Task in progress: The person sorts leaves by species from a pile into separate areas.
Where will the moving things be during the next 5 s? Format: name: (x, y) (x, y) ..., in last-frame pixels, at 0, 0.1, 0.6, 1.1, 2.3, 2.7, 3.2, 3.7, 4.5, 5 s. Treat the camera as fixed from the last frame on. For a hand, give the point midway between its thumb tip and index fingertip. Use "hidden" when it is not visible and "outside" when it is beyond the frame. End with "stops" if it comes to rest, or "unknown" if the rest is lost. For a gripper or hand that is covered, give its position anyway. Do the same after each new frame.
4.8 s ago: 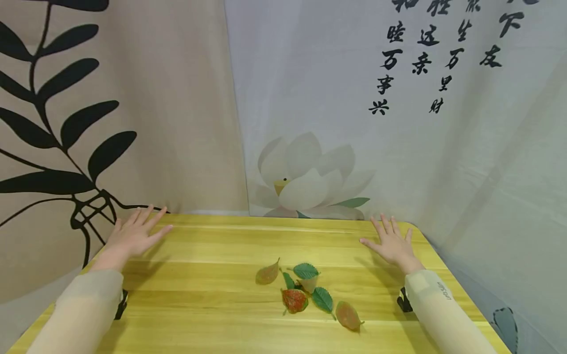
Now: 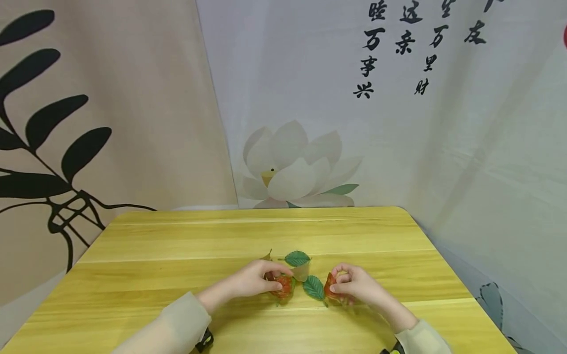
red mottled leaf: (283, 287) (282, 287) (280, 288) (277, 286) (216, 250) (185, 240) (161, 240) (153, 248) (153, 252) (152, 253)
left hand: (284, 281) (282, 281) (281, 282) (277, 282) (212, 245) (180, 233) (157, 232) (148, 241) (148, 245) (146, 245)

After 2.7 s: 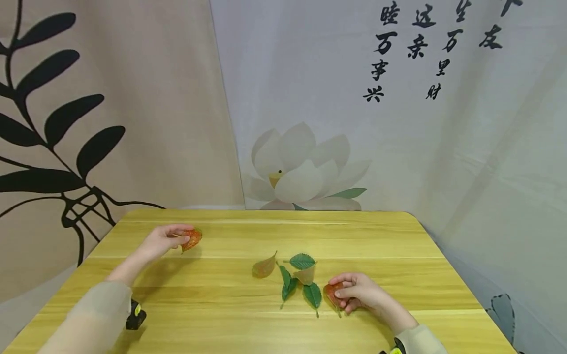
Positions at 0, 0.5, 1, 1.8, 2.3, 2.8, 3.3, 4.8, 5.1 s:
red mottled leaf: (191, 239) (169, 238) (161, 245) (161, 249) (159, 250) (157, 252) stops
red leaf with tan underside: (332, 293) (332, 292) (333, 293) (334, 293) (334, 293) (336, 292) (336, 292) (333, 289) (313, 263)
left hand: (187, 232) (165, 230) (156, 238) (156, 242) (154, 243) (152, 245) (150, 249) stops
right hand: (326, 289) (326, 289) (327, 288) (327, 291) (328, 290) (330, 290) (330, 290) (327, 281) (306, 258)

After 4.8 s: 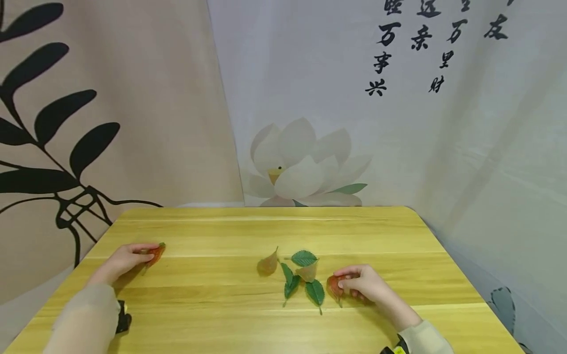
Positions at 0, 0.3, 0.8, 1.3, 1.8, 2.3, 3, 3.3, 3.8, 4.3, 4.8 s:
red leaf with tan underside: (336, 286) (316, 261) (244, 243) (201, 248) (184, 254) (182, 258) (174, 256) (171, 255) (168, 255) (172, 251) (172, 251)
left hand: (152, 251) (152, 251) (152, 253) (153, 254) (152, 254) (153, 254) (153, 252) (151, 251) (150, 248) (145, 246) (167, 222)
right hand: (329, 278) (309, 256) (239, 236) (199, 241) (181, 249) (180, 255) (171, 252) (168, 248) (166, 244) (161, 240) (262, 249)

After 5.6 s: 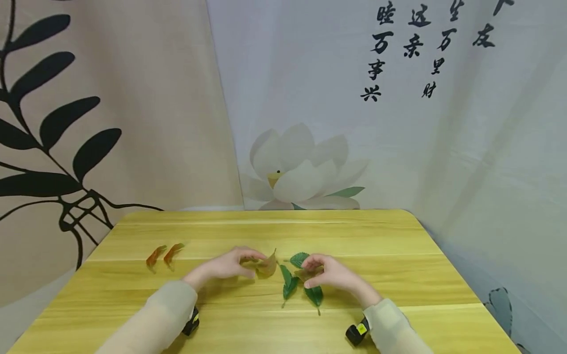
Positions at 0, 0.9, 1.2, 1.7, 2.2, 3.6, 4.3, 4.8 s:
pointed red leaf with tan underside: (267, 266) (271, 263) (268, 261) (267, 250) (270, 253) (203, 252) stops
red green-tipped leaf with tan underside: (301, 274) (302, 273) (302, 271) (311, 256) (314, 257) (316, 259) (315, 260) (317, 266)
left hand: (257, 266) (262, 267) (260, 263) (261, 255) (262, 256) (198, 245) stops
right hand: (298, 276) (299, 274) (300, 271) (309, 252) (312, 251) (313, 253) (313, 255) (315, 257)

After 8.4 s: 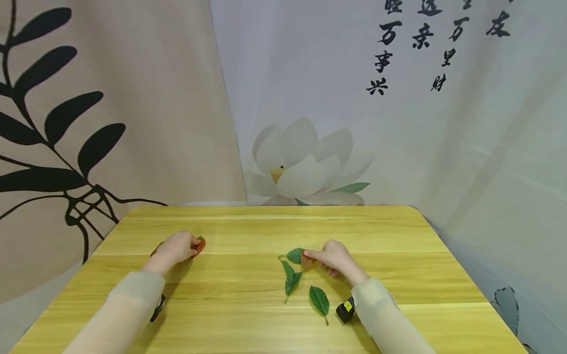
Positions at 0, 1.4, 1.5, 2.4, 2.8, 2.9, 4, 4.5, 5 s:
red green-tipped leaf with tan underside: (308, 263) (224, 243) (221, 244) (213, 249) (212, 248) (212, 248) hidden (211, 247) (211, 247)
left hand: (195, 247) (190, 245) (190, 246) (190, 250) (190, 248) (190, 248) (242, 255) (284, 269) (294, 249)
right hand: (308, 259) (223, 240) (219, 241) (212, 241) (210, 239) (210, 239) (289, 255) (313, 290) (313, 297)

